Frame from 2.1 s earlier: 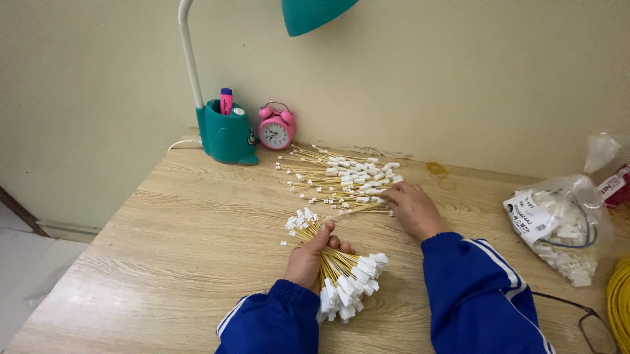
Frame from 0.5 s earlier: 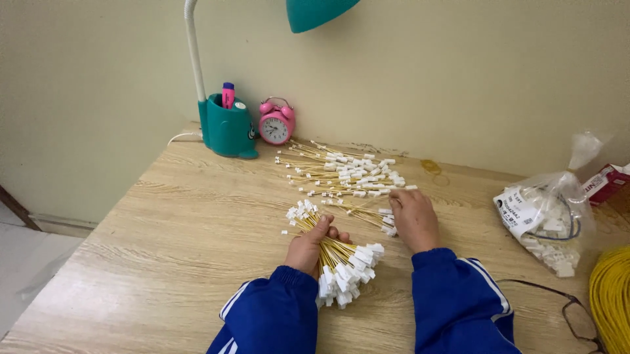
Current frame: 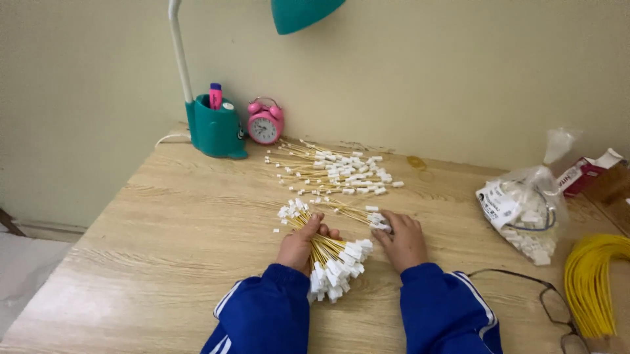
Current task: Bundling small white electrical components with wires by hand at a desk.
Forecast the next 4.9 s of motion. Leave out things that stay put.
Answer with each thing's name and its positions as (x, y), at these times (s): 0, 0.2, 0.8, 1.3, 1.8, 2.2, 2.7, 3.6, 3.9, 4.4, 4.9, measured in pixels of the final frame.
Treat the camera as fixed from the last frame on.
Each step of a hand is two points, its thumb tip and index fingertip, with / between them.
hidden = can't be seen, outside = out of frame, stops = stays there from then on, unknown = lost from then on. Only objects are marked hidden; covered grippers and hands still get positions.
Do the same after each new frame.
yellow wire with white connectors: hidden hidden hidden hidden (354, 223) (340, 222) hidden hidden hidden hidden hidden
yellow wire with white connectors: hidden hidden hidden hidden hidden hidden hidden (344, 194) (343, 196) (342, 211) hidden
right hand: (376, 231)/(383, 213) (377, 229)/(379, 213) (377, 228)/(367, 212) (381, 233)/(385, 218) (386, 225)/(381, 223) (364, 231)/(361, 227) (371, 206)/(371, 200) (371, 198)/(370, 192) (371, 201)/(372, 196) (367, 229)/(366, 218) (383, 222)/(382, 204)

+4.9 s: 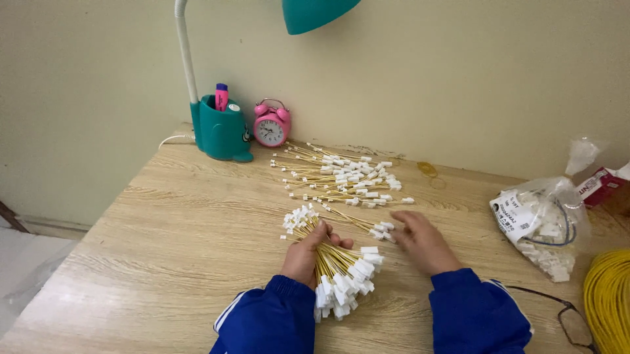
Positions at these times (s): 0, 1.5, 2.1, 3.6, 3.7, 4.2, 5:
small bunch of yellow connector wires: (356, 221) (363, 225) (352, 242) hidden hidden hidden hidden
left hand: (323, 221)/(333, 231) (336, 228)/(338, 226) (341, 228)/(343, 227) (325, 222)/(333, 229) (322, 221)/(341, 222) (337, 228)/(336, 248) (311, 216)/(315, 221)
right hand: (393, 233)/(392, 213) (382, 242)/(384, 236) (362, 253)/(363, 244) (367, 256)/(363, 255) (368, 251)/(359, 250) (346, 211)/(343, 184) (347, 172)/(341, 164)

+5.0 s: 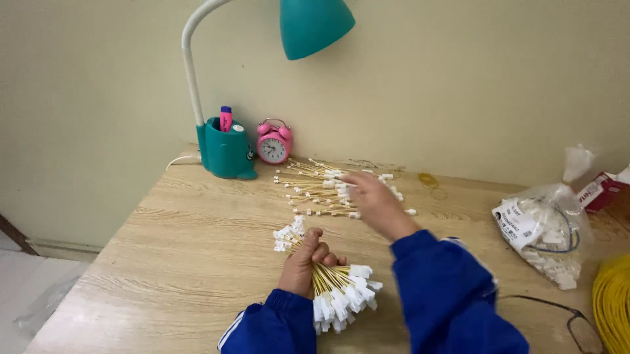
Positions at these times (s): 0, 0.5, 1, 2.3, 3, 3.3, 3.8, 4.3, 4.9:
yellow wire with white connectors: hidden hidden hidden hidden (347, 209) (346, 210) (359, 213) (348, 220) (332, 244)
right hand: (348, 187)/(341, 178) (419, 220)/(409, 207) (396, 215)/(395, 208) (354, 224)/(358, 219) (373, 219)/(366, 217) (366, 224)/(373, 216) (385, 215)/(387, 210) (376, 229)/(375, 219) (357, 250)/(350, 244)

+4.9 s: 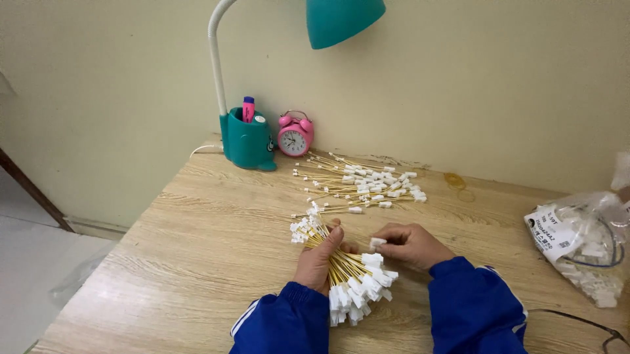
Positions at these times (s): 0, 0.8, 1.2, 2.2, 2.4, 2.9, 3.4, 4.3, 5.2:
yellow wire with white connectors: hidden hidden (356, 204) (351, 235) (348, 248) hidden hidden hidden hidden
left hand: (340, 229)/(340, 225) (325, 223)/(332, 231) (333, 225)/(335, 246) (330, 224)/(342, 223) (326, 225)/(331, 231) (327, 227)/(331, 228) (332, 225)/(336, 222) (328, 224)/(338, 230) (329, 225)/(335, 228)
right hand: (375, 249)/(368, 242) (354, 215)/(355, 211) (389, 202)/(390, 194) (377, 247)/(371, 245) (401, 210)/(395, 203) (421, 207)/(414, 194) (409, 216)/(410, 209) (403, 204)/(396, 197) (380, 206)/(380, 200)

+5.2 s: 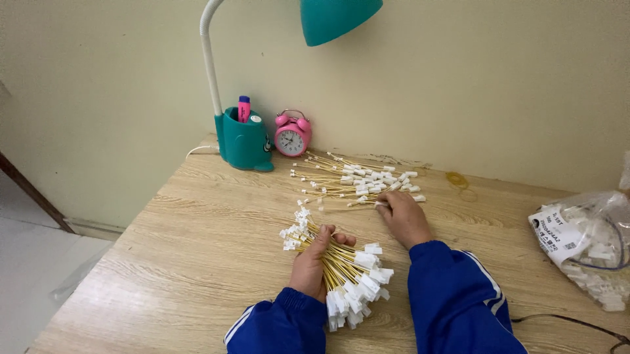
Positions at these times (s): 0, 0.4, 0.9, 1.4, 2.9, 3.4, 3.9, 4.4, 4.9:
yellow wire with white connectors: hidden hidden (385, 200) (384, 204) (340, 220) (343, 233) hidden hidden hidden
yellow wire with white connectors: hidden hidden hidden hidden (378, 198) (378, 198) (375, 198) (360, 205) (355, 206)
left hand: (325, 227)/(331, 230) (322, 226)/(327, 221) (321, 226)/(340, 226) (323, 227)/(330, 230) (332, 228)/(329, 227) (329, 222)/(334, 242) (324, 226)/(332, 235) stops
right hand: (378, 206)/(379, 200) (376, 215)/(373, 212) (383, 218)/(375, 211) (421, 206)/(412, 201) (367, 229)/(363, 221) (371, 245)/(364, 238) (410, 207)/(397, 185) (394, 217)/(388, 205) (386, 214)/(379, 198)

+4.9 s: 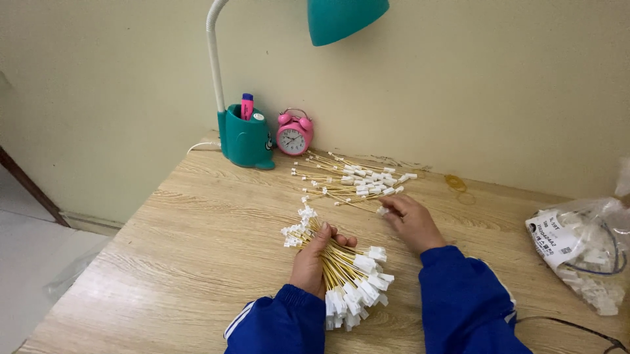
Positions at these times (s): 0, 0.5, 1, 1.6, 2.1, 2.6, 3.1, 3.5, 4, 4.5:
yellow wire with white connectors: (356, 206) (357, 203) (344, 231) (350, 243) hidden hidden hidden hidden hidden hidden
yellow wire with white connectors: hidden hidden (368, 198) (368, 198) (368, 198) (369, 203) (357, 215) (356, 215) (352, 239) hidden
left hand: (326, 225)/(334, 233) (326, 225)/(335, 229) (329, 225)/(335, 221) (335, 225)/(338, 230) (327, 223)/(336, 237) (329, 225)/(336, 231) (331, 225)/(337, 232) (335, 226)/(339, 240) (334, 228)/(337, 222) (330, 224)/(341, 236)
right hand: (386, 214)/(380, 199) (379, 216)/(377, 209) (372, 246)/(364, 242) (381, 251)/(373, 249) (402, 195)/(394, 184) (394, 210)/(389, 200) (400, 222)/(394, 208) (387, 218)/(383, 212) (376, 245)/(371, 242) (412, 194)/(407, 182)

